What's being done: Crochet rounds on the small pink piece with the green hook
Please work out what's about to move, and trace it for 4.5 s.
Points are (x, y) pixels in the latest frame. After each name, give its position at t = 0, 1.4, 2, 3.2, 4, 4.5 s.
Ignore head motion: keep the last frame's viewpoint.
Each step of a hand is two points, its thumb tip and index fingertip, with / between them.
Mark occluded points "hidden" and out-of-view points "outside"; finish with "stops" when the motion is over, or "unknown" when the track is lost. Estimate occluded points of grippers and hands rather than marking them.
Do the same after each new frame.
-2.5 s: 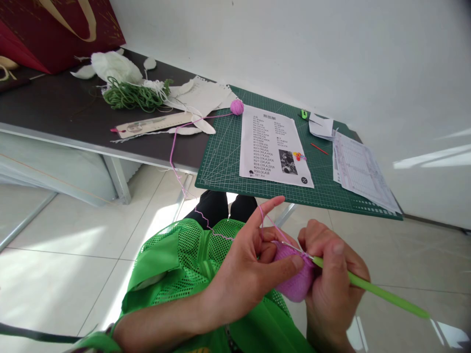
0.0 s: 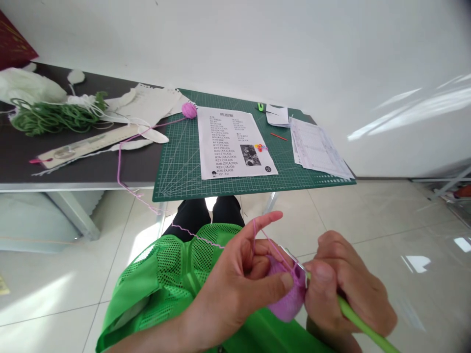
pink crochet piece: (288, 292) (313, 266) (311, 274) (308, 277) (305, 277) (304, 294)
green crochet hook: hidden (403, 298) (405, 289) (402, 292) (397, 295) (390, 311)
left hand: (311, 278)/(284, 216) (287, 235)/(298, 227) (282, 231)/(297, 228) (284, 235)/(301, 234) (294, 246)/(286, 201) (320, 276)/(274, 190)

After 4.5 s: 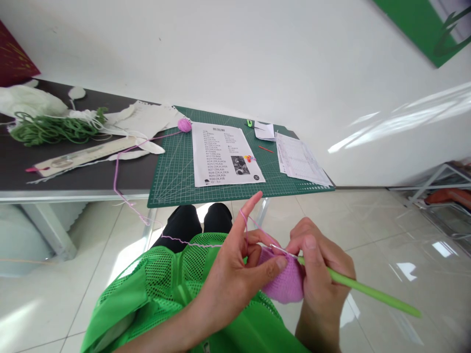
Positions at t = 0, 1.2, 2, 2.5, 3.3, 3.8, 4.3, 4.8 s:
pink crochet piece: (283, 278) (281, 281) (275, 285) (274, 297) (259, 246) (268, 261) (270, 273) (281, 278)
green crochet hook: (346, 281) (349, 292) (340, 287) (368, 290) (306, 288) (309, 288) (337, 292) (343, 290)
left hand: (295, 260)/(260, 194) (297, 271)/(263, 206) (287, 267)/(263, 206) (295, 275)/(272, 210) (270, 237)/(231, 201) (279, 249)/(251, 206) (286, 248)/(256, 208) (295, 259)/(266, 212)
right hand: (302, 239)/(289, 263) (294, 247)/(288, 269) (301, 247)/(290, 276) (314, 266)/(291, 290) (280, 241)/(274, 257) (303, 274)/(277, 261) (305, 255)/(300, 280) (314, 260)/(296, 273)

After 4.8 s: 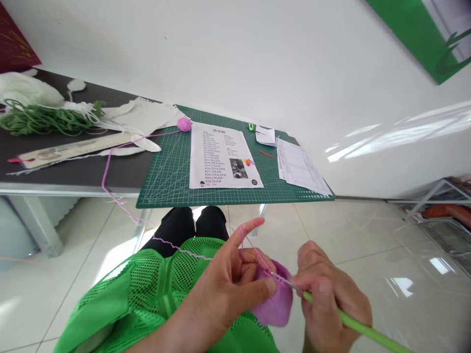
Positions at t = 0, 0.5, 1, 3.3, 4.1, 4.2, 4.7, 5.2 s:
pink crochet piece: (274, 298) (273, 299) (267, 278) (292, 320) (277, 278) (280, 283) (289, 264) (283, 284)
green crochet hook: (344, 319) (335, 313) (313, 298) (352, 329) (340, 314) (340, 317) (357, 297) (344, 286)
left hand: (291, 278)/(262, 221) (282, 267)/(261, 218) (284, 270)/(256, 211) (315, 307)/(292, 236) (262, 234)/(273, 224) (268, 241)/(280, 235) (265, 243)/(279, 241) (284, 256)/(272, 210)
right hand: (311, 279)/(291, 293) (293, 260)/(289, 293) (300, 257)/(283, 283) (314, 282)/(312, 316) (328, 293)/(293, 269) (327, 296)/(295, 268) (331, 258)/(304, 266) (299, 245)/(293, 275)

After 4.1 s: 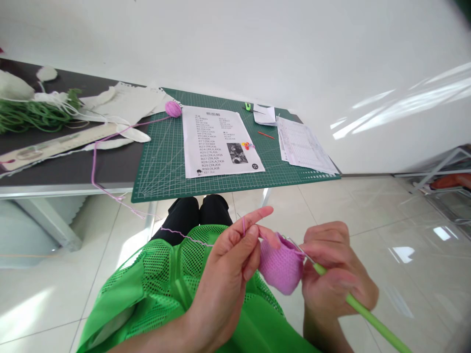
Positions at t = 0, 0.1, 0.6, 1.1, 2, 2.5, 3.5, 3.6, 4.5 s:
pink crochet piece: (281, 265) (285, 269) (294, 250) (288, 271) (272, 275) (270, 270) (268, 274) (267, 274) hidden
green crochet hook: (352, 301) (352, 304) (371, 282) (356, 270) (348, 278) (343, 278) (330, 287) (329, 288) hidden
left hand: (263, 221)/(275, 209) (271, 227)/(283, 220) (267, 230)/(283, 226) (288, 242)/(274, 194) (278, 230)/(263, 188) (271, 229)/(255, 186) (255, 238)/(242, 183) (255, 241)/(242, 185) unknown
right hand: (339, 280)/(299, 255) (338, 283)/(300, 253) (341, 242)/(310, 250) (304, 230)/(298, 260) (289, 252)/(287, 263) (290, 259)/(286, 264) (292, 281)/(287, 277) (289, 280)/(285, 278) (292, 273)/(265, 209)

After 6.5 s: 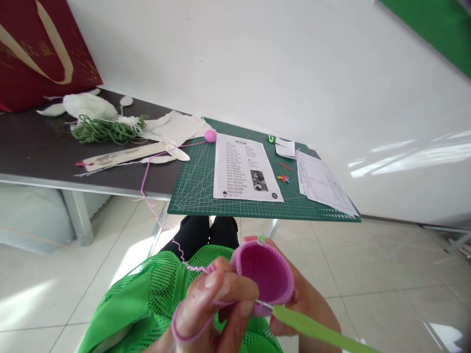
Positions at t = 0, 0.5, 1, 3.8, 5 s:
pink crochet piece: (264, 276) (268, 283) (266, 291) (260, 268) (263, 265)
green crochet hook: (316, 330) (315, 329) (310, 325) (300, 270) (311, 275)
left hand: (241, 295)/(214, 271) (244, 278)/(214, 225) (236, 261)/(204, 206) (249, 236)/(223, 195) (251, 259)/(218, 208)
right hand: (269, 347)/(244, 242) (288, 341)/(249, 250) (291, 331)/(251, 253) unknown

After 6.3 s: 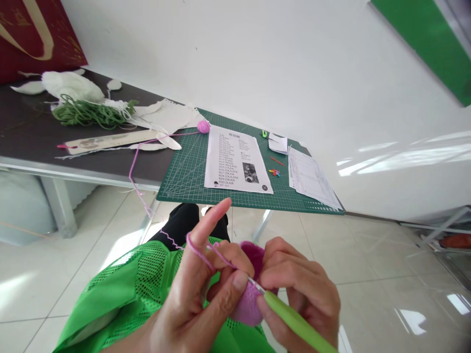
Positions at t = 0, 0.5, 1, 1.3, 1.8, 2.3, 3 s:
pink crochet piece: (248, 286) (251, 297) (246, 281) (245, 284) (252, 293) (256, 287) (261, 291)
green crochet hook: (296, 322) (292, 310) (288, 295) (291, 296) (302, 307) (299, 314) (308, 318)
left hand: (239, 274)/(224, 203) (244, 248)/(231, 198) (242, 241)/(224, 197) (242, 240)/(226, 197) (253, 251)/(232, 201) (264, 264)/(232, 201) (263, 270)/(239, 200)
right hand: (252, 293)/(259, 305) (267, 285)/(267, 302) (250, 275)/(255, 282) (250, 283)/(255, 280) (274, 262)/(264, 289) (275, 277)/(260, 274) (278, 269)/(266, 281)

